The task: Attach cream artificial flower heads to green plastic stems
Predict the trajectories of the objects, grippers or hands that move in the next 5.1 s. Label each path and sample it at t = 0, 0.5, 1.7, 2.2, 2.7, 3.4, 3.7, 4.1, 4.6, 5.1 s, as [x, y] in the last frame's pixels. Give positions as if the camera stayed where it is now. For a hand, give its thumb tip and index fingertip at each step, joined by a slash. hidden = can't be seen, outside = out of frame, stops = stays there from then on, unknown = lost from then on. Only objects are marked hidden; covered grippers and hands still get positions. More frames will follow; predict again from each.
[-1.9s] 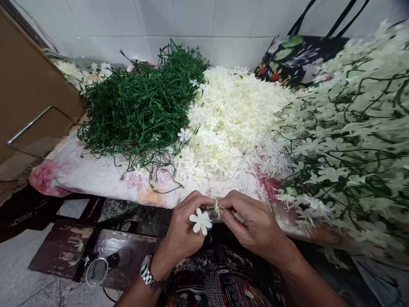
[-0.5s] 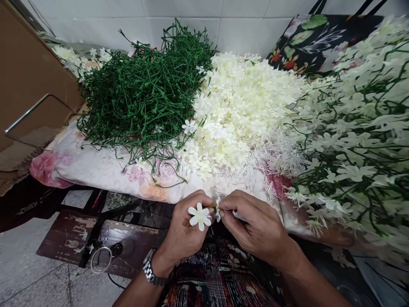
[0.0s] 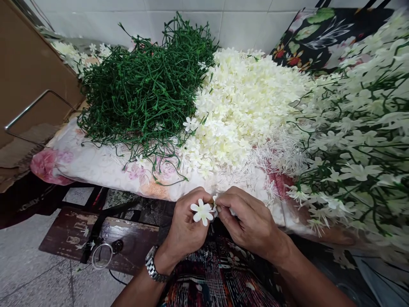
green plastic stem: [169, 184] [169, 184] [178, 179] [181, 180] [215, 185] [203, 204] [181, 184] [204, 173] [194, 182] [204, 191]
cream flower head: hidden hidden hidden hidden hidden hidden hidden hidden [212, 180] [223, 191]
left hand: [212, 206]/[209, 218] [213, 206]/[218, 216] [170, 182]/[180, 178] [174, 179]/[180, 186] [207, 207]/[219, 211] [221, 207]/[231, 210] [193, 180]/[201, 187] [192, 174]/[202, 175] [209, 184]/[204, 187] [227, 196]/[219, 199]

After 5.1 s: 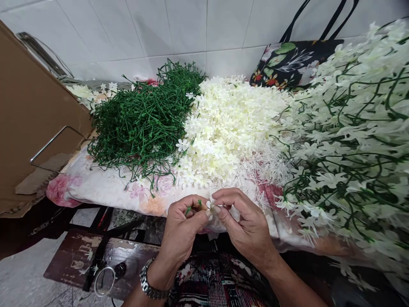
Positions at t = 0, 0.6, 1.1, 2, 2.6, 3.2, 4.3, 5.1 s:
green plastic stem: [194, 206] [192, 208] [190, 208] [201, 226] [201, 226] [203, 222] [203, 229] [209, 225]
cream flower head: [211, 206] [211, 214] [209, 211] [219, 218] [213, 217] stops
left hand: [214, 210]/[208, 213] [215, 213]/[209, 212] [211, 209]/[206, 211] [209, 218]/[220, 220] [205, 217]/[206, 237] [203, 218]/[198, 233] [205, 222]/[215, 234] [205, 222]/[205, 233]
right hand: [220, 205]/[215, 208] [218, 213]/[214, 217] [217, 217]/[213, 210] [226, 215]/[224, 220] [219, 212]/[214, 222] [217, 212]/[213, 221] [224, 217]/[217, 223] [220, 212]/[215, 217]

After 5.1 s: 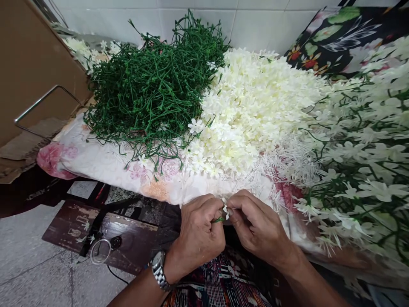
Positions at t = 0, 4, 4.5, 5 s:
green plastic stem: [218, 218] [205, 210] stops
left hand: [213, 215]/[214, 228] [216, 205]/[221, 218] [215, 205]/[219, 217] [214, 203]/[221, 214]

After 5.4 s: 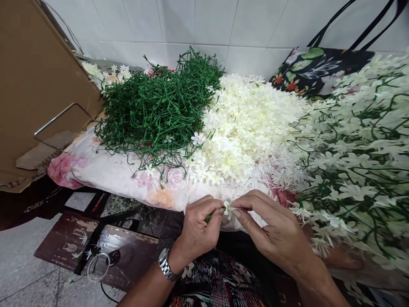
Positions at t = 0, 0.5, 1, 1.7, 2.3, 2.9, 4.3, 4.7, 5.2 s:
green plastic stem: [210, 216] [213, 216] [211, 215] [236, 234] [203, 205] [213, 184] [216, 201] [213, 204] [210, 211]
cream flower head: [228, 209] [226, 209] [233, 212] [221, 226] [211, 239] hidden [227, 241] [225, 249] [217, 267]
cream flower head: hidden hidden hidden hidden hidden hidden [231, 194] [227, 197] [230, 206]
left hand: [219, 208]/[227, 217] [218, 209]/[226, 221] [219, 209]/[229, 202] [229, 234]/[241, 238] [205, 197]/[213, 201] [202, 182]/[213, 181] [220, 196]/[226, 195] [227, 197]/[221, 205] [229, 204]/[226, 210]
right hand: [239, 209]/[235, 212] [235, 206]/[229, 213] [242, 212]/[237, 221] [250, 235]/[243, 242] [237, 205]/[233, 212] [252, 201]/[243, 202] [247, 196]/[245, 201] [253, 202]/[250, 203] [240, 204]/[233, 204]

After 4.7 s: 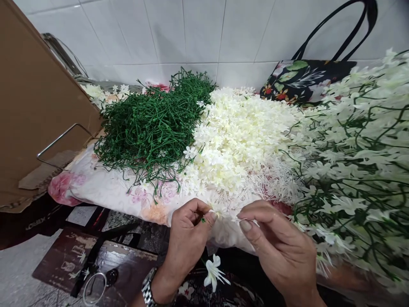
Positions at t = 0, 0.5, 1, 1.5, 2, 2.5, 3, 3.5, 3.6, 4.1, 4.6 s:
green plastic stem: [203, 222] [200, 229] [199, 231] [193, 225] [205, 228] [216, 225] [216, 229] [217, 237] [217, 237] [218, 233] [217, 226]
cream flower head: [213, 272] [205, 293] [200, 297] [209, 292] [202, 293] [227, 282] [218, 294] [215, 297] [214, 296] [220, 288] [225, 279]
cream flower head: [217, 214] [220, 223] [221, 225] [219, 220] [232, 222] [232, 235] [238, 229] [231, 236] [230, 235] [228, 233] [224, 224]
left hand: [216, 214]/[211, 222] [219, 222]/[217, 228] [221, 227]/[219, 227] [217, 222]/[216, 225] [213, 224]/[223, 225] [211, 234]/[224, 220] [214, 226]/[217, 234] [215, 231]/[217, 238] [215, 231]/[217, 238] [215, 228]/[219, 238] [213, 225]/[218, 234]
right hand: [241, 220]/[237, 222] [230, 221]/[223, 221] [229, 226]/[224, 228] [222, 237]/[221, 206] [232, 222]/[230, 227] [235, 233]/[230, 238] [239, 227]/[235, 231] [236, 234]/[230, 237] [237, 233]/[230, 237] [235, 230]/[227, 234] [228, 223]/[223, 229]

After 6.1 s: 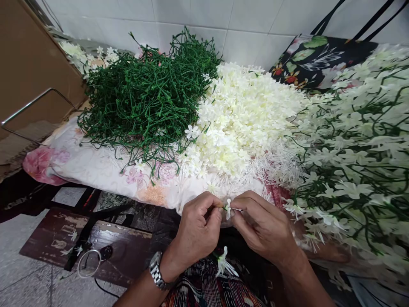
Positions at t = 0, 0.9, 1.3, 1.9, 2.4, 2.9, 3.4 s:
cream flower head: [223, 263] [218, 268] [217, 266] [215, 268] [220, 261] [212, 270] [229, 246]
cream flower head: [228, 209] [228, 207] [228, 210] [223, 212] [220, 207] [221, 209] [224, 210]
right hand: [237, 209]/[230, 213] [233, 206]/[230, 211] [235, 210]/[230, 216] [232, 212]/[225, 218] [228, 206]/[222, 212] [233, 212]/[223, 214] [234, 209]/[227, 215]

